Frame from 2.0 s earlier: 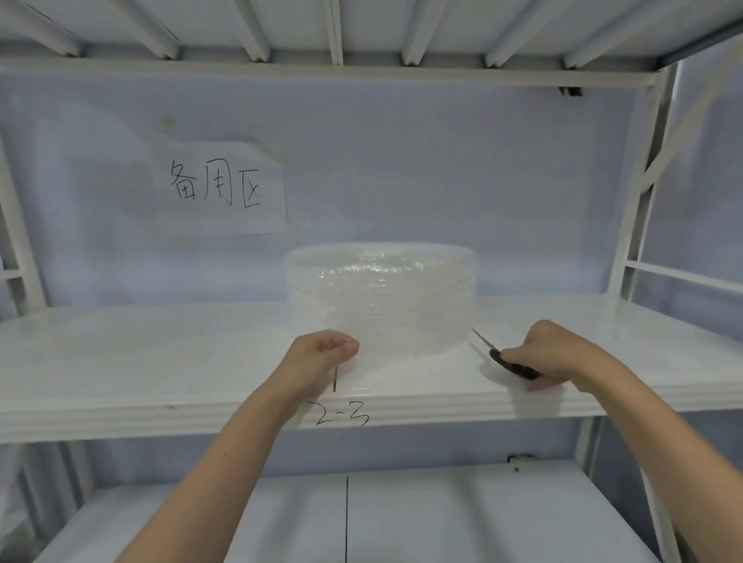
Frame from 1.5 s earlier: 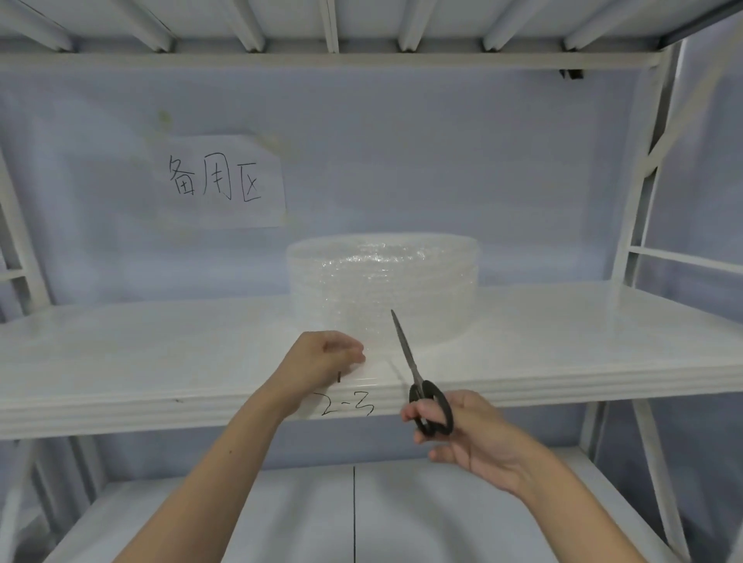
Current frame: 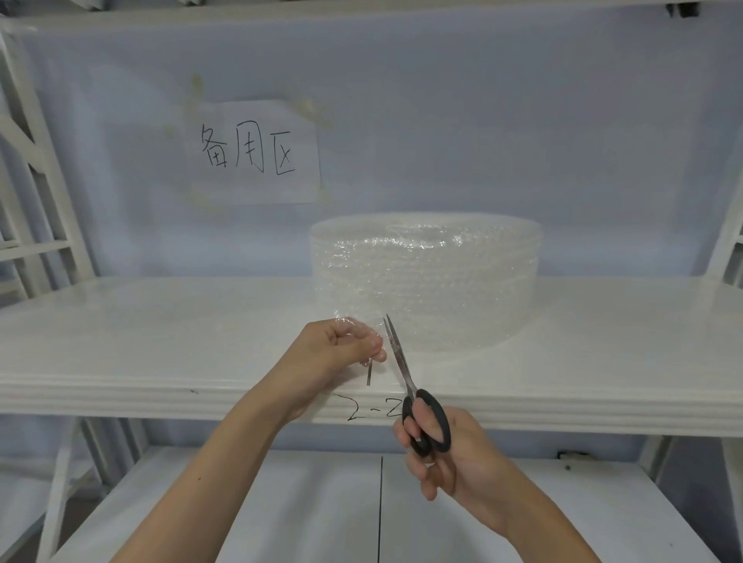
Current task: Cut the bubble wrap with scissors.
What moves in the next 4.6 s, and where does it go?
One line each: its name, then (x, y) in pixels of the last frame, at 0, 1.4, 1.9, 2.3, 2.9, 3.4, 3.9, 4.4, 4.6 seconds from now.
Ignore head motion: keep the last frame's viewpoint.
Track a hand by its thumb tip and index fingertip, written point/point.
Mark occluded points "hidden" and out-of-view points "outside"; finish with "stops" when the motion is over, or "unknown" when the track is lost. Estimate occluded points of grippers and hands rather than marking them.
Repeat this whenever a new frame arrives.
black-handled scissors: (412, 392) (405, 378) (400, 371) (396, 367) (394, 353) (396, 356) (391, 349) (382, 340) (381, 332)
small piece of bubble wrap: hidden hidden hidden hidden (352, 346) (348, 356) (356, 357) (360, 355) (363, 358)
left hand: (380, 339)/(382, 344) (377, 329)/(380, 343) (382, 334)/(375, 359) (382, 340)/(375, 361) (371, 303)/(382, 331) (377, 319)/(375, 338) (377, 326)/(376, 339) (383, 335)/(376, 348) (381, 335)/(379, 351)
right hand: (397, 400)/(413, 439) (395, 386)/(408, 427) (389, 369)/(403, 422) (387, 367)/(396, 416) (380, 360)/(400, 405) (392, 362)/(397, 410) (374, 352)/(389, 401) (368, 338)/(374, 388) (368, 332)/(376, 386)

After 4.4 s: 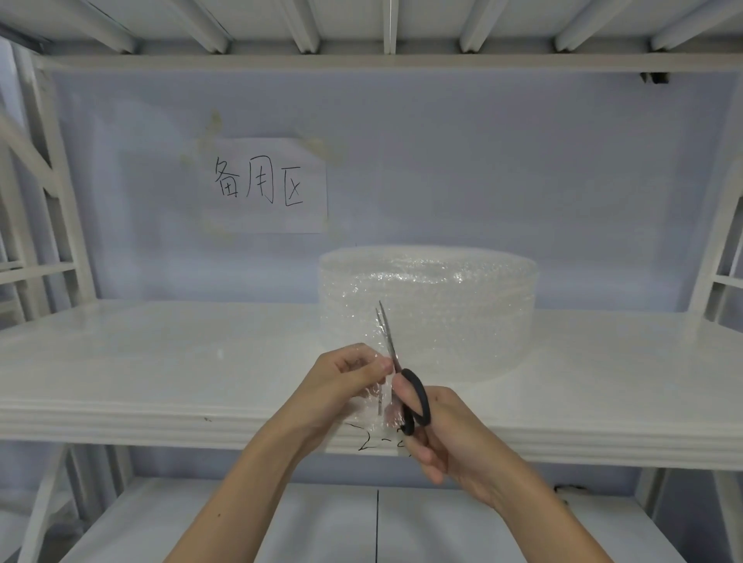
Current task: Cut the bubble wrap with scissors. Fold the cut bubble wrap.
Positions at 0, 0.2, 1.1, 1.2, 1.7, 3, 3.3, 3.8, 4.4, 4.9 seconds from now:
black-handled scissors: (399, 371) (400, 365) (403, 361) (402, 359) (405, 363) (398, 344) (396, 336) (513, 327) (557, 374) (566, 379)
small piece of bubble wrap: (374, 385) (376, 388) (379, 375) (378, 374) (378, 375) (374, 390) (375, 399) (371, 391) (407, 395) (401, 395)
left hand: (397, 366)/(389, 379) (395, 366)/(390, 381) (373, 331)/(376, 340) (373, 331)/(375, 341) (381, 323)/(385, 336) (383, 345)/(387, 355) (381, 354)/(384, 368) (377, 341)/(379, 355) (413, 340)/(407, 362) (397, 332)/(394, 350)
right hand: (388, 370)/(390, 418) (390, 364)/(393, 416) (397, 366)/(401, 415) (394, 363)/(396, 408) (401, 367)/(404, 418) (388, 344)/(398, 391) (387, 337)/(393, 387) (492, 342)/(485, 365) (570, 364)/(582, 391) (393, 363)/(391, 385)

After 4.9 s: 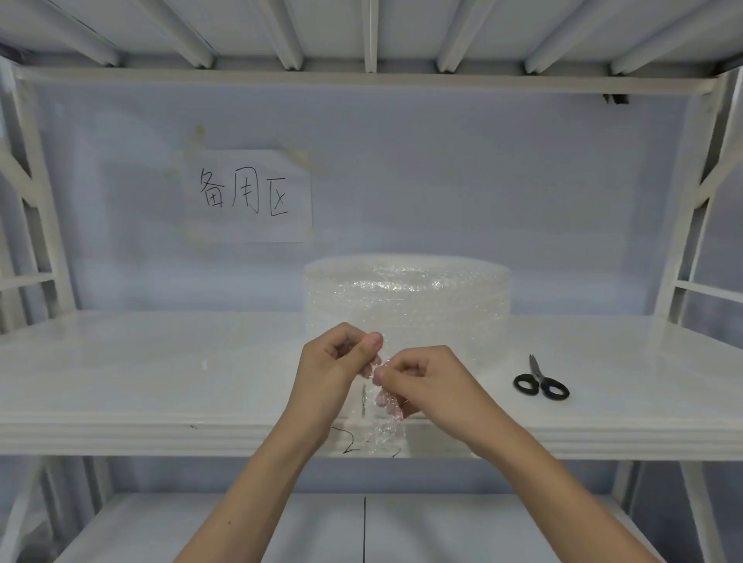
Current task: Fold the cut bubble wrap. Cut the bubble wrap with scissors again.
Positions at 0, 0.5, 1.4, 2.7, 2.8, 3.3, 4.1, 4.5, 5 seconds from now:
small piece of bubble wrap: (382, 397) (384, 377) (381, 376) (335, 375) (319, 374) (220, 373) (202, 384) stops
left hand: (379, 337)/(376, 355) (376, 377)/(370, 366) (366, 377)/(379, 365) (327, 370)/(319, 359) (311, 380)/(311, 376) (206, 370)/(200, 365) (354, 359)/(352, 354) (379, 355)/(367, 353) (384, 364)/(375, 366)
right hand: (374, 367)/(373, 388) (369, 361)/(365, 368) (386, 362)/(377, 360) (342, 347)/(339, 351) (326, 346)/(324, 349) (236, 351)/(243, 354) (486, 346)/(507, 379) (537, 359)/(568, 389) (534, 379)/(565, 379)

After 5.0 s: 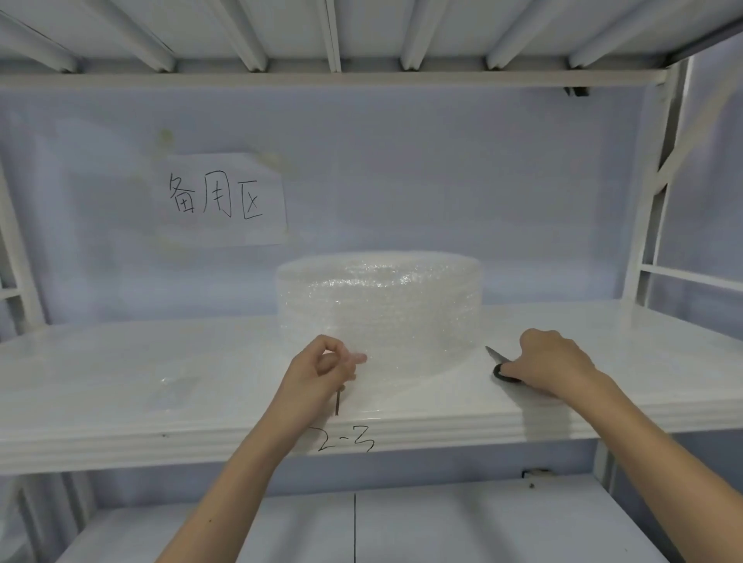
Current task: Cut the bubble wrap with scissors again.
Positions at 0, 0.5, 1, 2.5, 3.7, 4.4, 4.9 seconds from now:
black-handled scissors: (504, 366) (472, 395) (425, 447) (377, 411) (371, 401) (366, 400) (360, 388)
left hand: (355, 360)/(346, 363) (372, 372)/(376, 377) (362, 370)/(362, 379) (352, 370)/(349, 378) (358, 375)/(346, 385) (340, 354)/(339, 368) (344, 359)/(335, 379)
right hand: (503, 366)/(531, 364) (474, 418)/(467, 439) (423, 445)/(427, 498) (372, 411)/(379, 453) (362, 397)/(373, 444) (358, 404)/(370, 441) (352, 386)/(363, 427)

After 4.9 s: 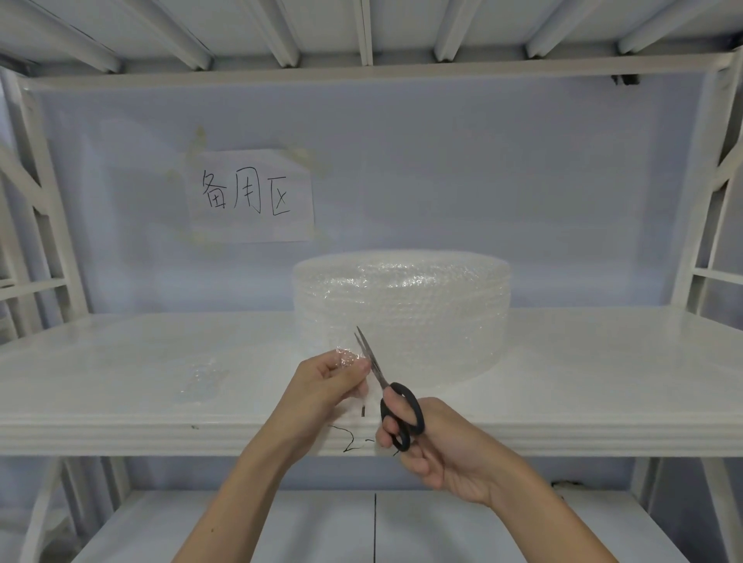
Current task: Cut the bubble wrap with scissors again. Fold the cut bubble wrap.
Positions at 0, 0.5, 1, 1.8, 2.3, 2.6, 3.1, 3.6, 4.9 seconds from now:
black-handled scissors: (388, 390) (388, 381) (388, 384) (384, 372) (382, 362) (381, 355) (379, 347) (378, 344) (524, 371)
small piece of bubble wrap: (353, 381) (358, 388) (357, 387) (358, 389) (360, 396) (362, 398) (362, 402) (363, 406) (352, 377)
left hand: (372, 359)/(363, 380) (375, 369)/(370, 387) (361, 347)/(369, 367) (363, 355)/(371, 383) (372, 360)/(376, 384) (373, 363)/(379, 387) (378, 369)/(377, 393) (378, 372)/(381, 394) (355, 355)/(358, 349)
right hand: (381, 389)/(391, 432) (375, 383)/(389, 426) (374, 390)/(390, 436) (374, 377)/(382, 424) (364, 366)/(375, 408) (365, 359)/(382, 403) (367, 350)/(385, 394) (360, 347)/(384, 391) (537, 364)/(554, 388)

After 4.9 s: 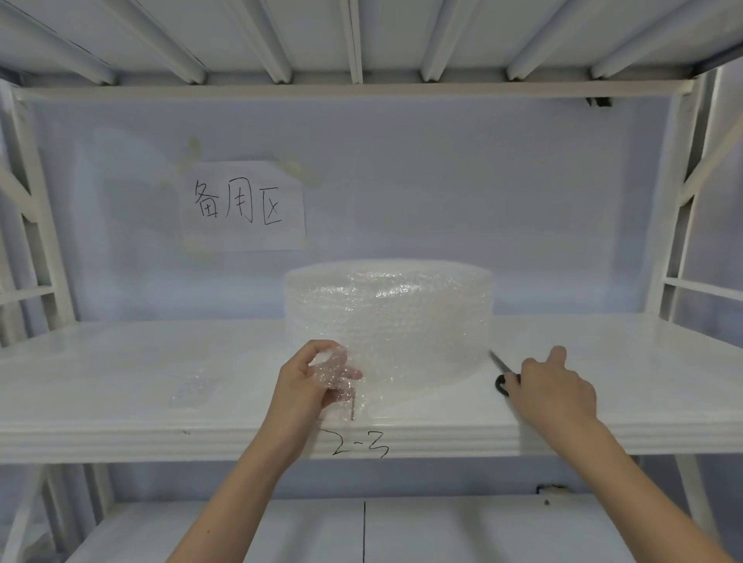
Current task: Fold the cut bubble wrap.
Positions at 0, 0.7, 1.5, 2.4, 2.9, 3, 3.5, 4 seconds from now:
small piece of bubble wrap: (341, 381) (341, 371) (314, 389) (221, 395) stops
left hand: (345, 360)/(347, 354) (338, 345)/(356, 328) (330, 355)/(334, 333) (161, 366)/(178, 362) (228, 353)/(246, 348) (260, 348)/(278, 343) (308, 363)/(324, 359) (235, 356)/(227, 340)
right hand: (518, 368)/(533, 391) (346, 344)/(358, 340) (339, 345)/(338, 349) (234, 352)/(241, 357) (303, 344)/(316, 371) (353, 334)/(374, 367) (397, 337)/(413, 364) (358, 345)/(370, 370)

